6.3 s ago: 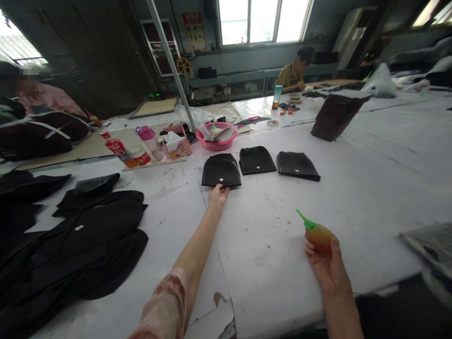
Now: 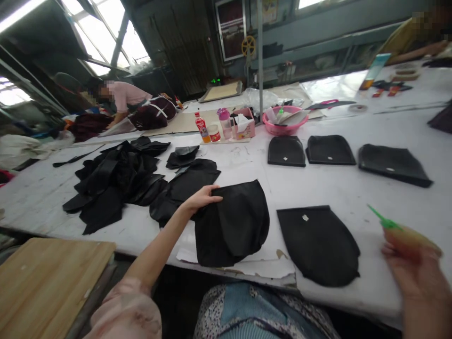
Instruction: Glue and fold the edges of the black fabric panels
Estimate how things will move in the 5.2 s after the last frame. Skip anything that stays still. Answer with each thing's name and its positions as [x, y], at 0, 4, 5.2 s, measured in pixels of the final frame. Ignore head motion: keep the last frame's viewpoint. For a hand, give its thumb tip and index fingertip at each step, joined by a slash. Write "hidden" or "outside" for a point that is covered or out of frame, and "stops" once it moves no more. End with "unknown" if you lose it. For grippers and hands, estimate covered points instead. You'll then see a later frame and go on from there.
glue bottle with green nozzle: [406, 241] [421, 261] [420, 259]
black fabric panel: [233, 222] [268, 215] [281, 234]
left hand: [223, 198]/[223, 193] [274, 219]/[275, 216] [271, 197]/[274, 196]
right hand: [419, 244]/[429, 239] [444, 269]/[430, 265] [436, 264]/[422, 256]

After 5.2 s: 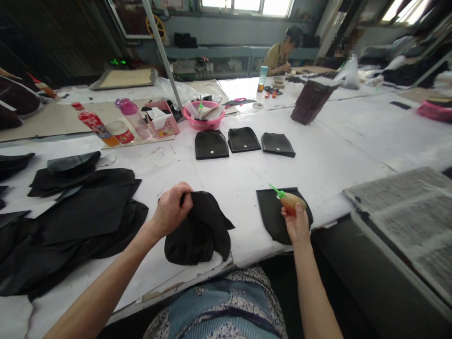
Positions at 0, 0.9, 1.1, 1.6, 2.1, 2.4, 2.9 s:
black fabric panel: [199, 228] [251, 228] [238, 246] [242, 221] stops
black fabric panel: hidden [187, 250] [187, 250] [187, 250] [178, 247] [159, 259] [176, 240]
left hand: [189, 194]/[192, 192] [266, 195]/[253, 202] [265, 197]/[254, 200] [226, 200]/[226, 199] [187, 273]/[186, 272] [172, 215]/[176, 217] [192, 198]/[193, 198]

